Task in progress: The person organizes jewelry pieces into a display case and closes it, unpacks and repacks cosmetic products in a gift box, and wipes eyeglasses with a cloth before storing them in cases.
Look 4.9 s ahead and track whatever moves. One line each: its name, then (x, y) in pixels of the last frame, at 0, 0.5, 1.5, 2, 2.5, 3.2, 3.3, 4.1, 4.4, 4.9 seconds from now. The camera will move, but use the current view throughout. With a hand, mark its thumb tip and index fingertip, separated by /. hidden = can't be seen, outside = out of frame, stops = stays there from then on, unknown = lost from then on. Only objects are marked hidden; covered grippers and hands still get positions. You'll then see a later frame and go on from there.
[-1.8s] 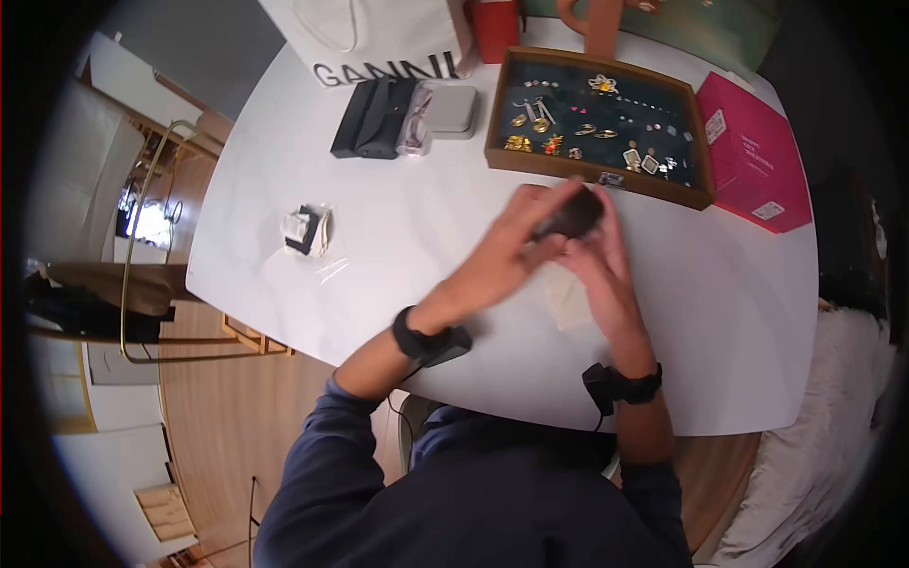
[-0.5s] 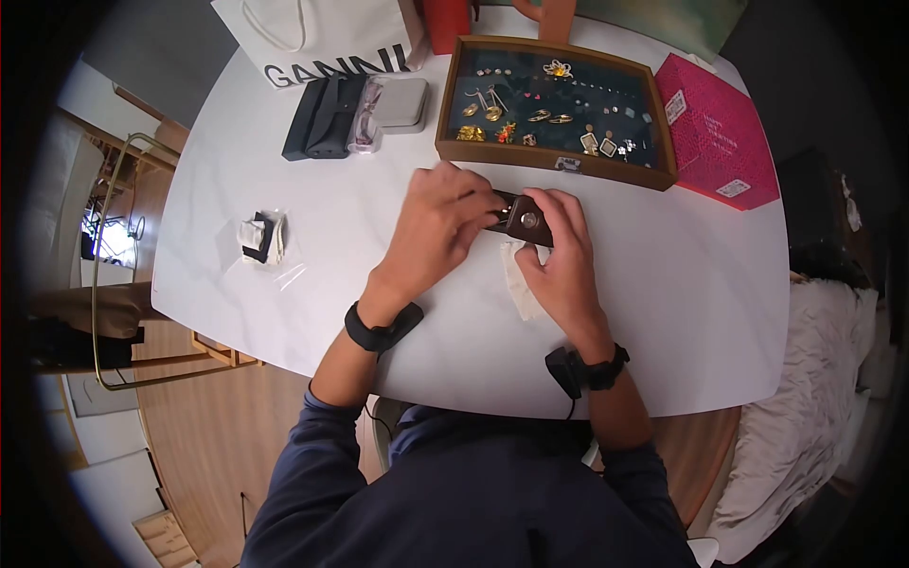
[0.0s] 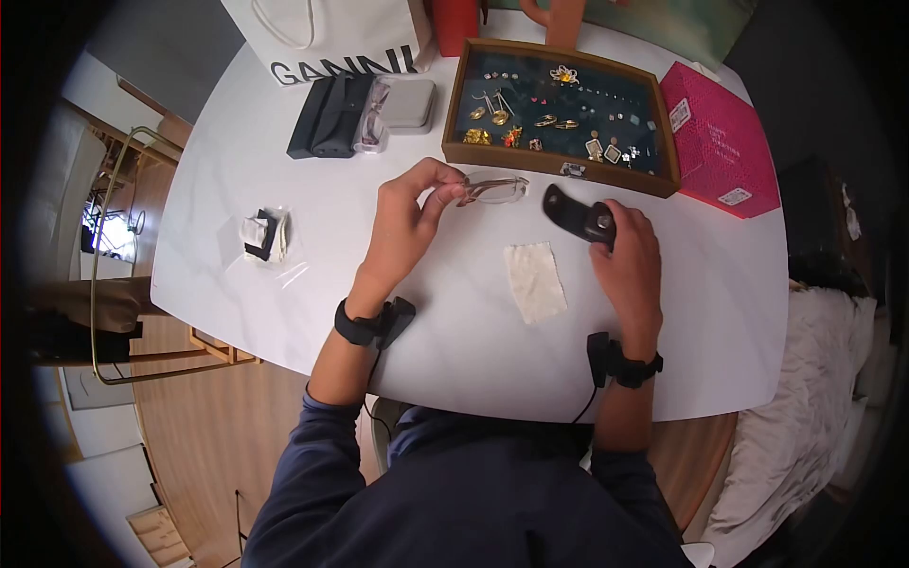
dark brown leather glasses case: (585, 219) (621, 226) stops
thin-framed folding eyeglasses: (491, 190) (510, 236) (503, 225) (491, 203) (475, 232) (478, 227) (483, 231) (500, 231) stops
cream cleaning cloth: (534, 281) (534, 281) (534, 281) (516, 290) (470, 240) (421, 229) (417, 237) (461, 234) (475, 230) (485, 237)
left hand: (457, 190)/(457, 185) (495, 222)/(495, 226) (443, 235)/(447, 229) (438, 225)/(438, 219) (460, 238)/(457, 233) (449, 237)/(454, 223) (457, 235)/(456, 226) (455, 233)/(458, 227) stops
right hand: (601, 242)/(606, 202) (524, 246)/(523, 209) (556, 223)/(559, 217) (539, 275)/(536, 262) (499, 239)/(495, 229) (505, 241)/(493, 228) (513, 237)/(496, 225) (537, 236)/(529, 229) (543, 237)/(535, 233) (551, 235)/(550, 238)

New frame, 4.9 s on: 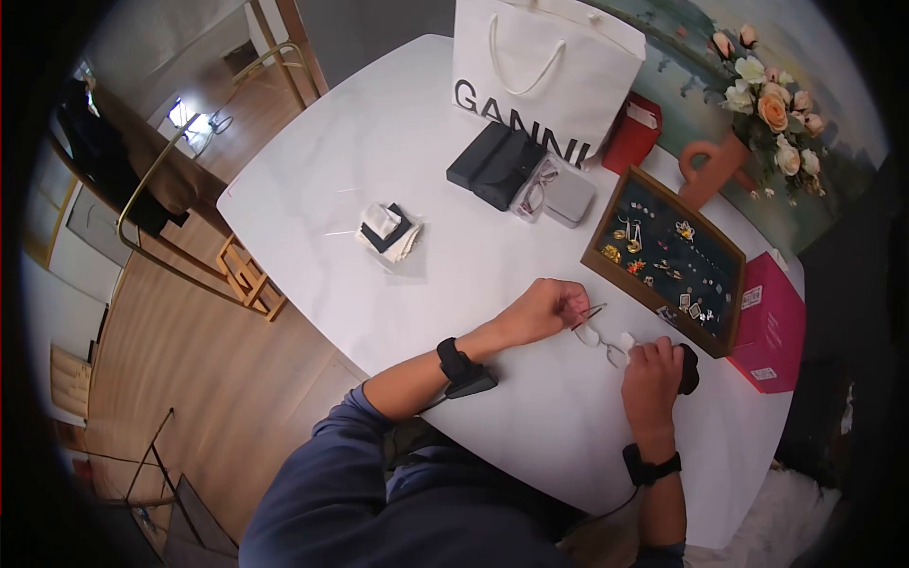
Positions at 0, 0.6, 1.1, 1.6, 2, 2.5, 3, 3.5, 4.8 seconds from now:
thin-framed folding eyeglasses: (602, 342) (599, 348) (594, 342) (596, 338) (595, 335) (585, 331) (596, 335) (601, 329) (597, 274)
cream cleaning cloth: (628, 344) (651, 333) (636, 338) (621, 344) (617, 347) (607, 332) (622, 324) (621, 327) (500, 253)
left hand: (574, 319)/(582, 317) (576, 326)/(581, 326) (566, 323)/(577, 325) (565, 322)/(575, 320) (578, 335)/(586, 325) (579, 346)/(597, 322) (580, 354)/(611, 322) (593, 351)/(614, 322) (589, 297)/(585, 278)
right hand: (636, 356)/(635, 358) (651, 338)/(652, 333) (649, 347)/(647, 337) (635, 349)/(632, 338) (631, 342)/(620, 338) (615, 339)/(617, 328) (623, 345)/(618, 330) (624, 332)/(626, 317) (684, 373)/(706, 350)

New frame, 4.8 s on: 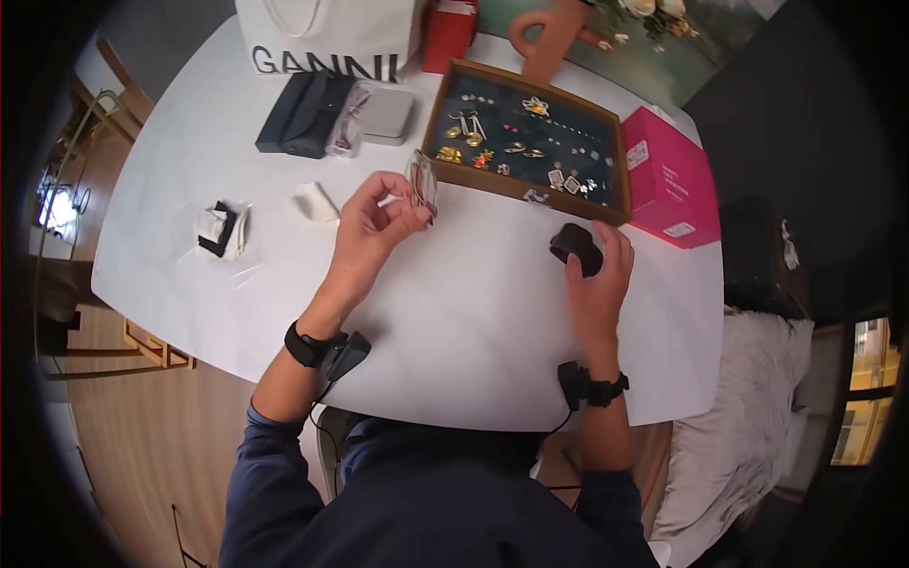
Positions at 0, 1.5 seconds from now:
dark brown leather glasses case: (575, 248) (502, 259)
thin-framed folding eyeglasses: (422, 185) (465, 262)
left hand: (423, 213)/(411, 194) (438, 265)/(445, 255)
right hand: (579, 256)/(596, 224) (517, 278)/(516, 242)

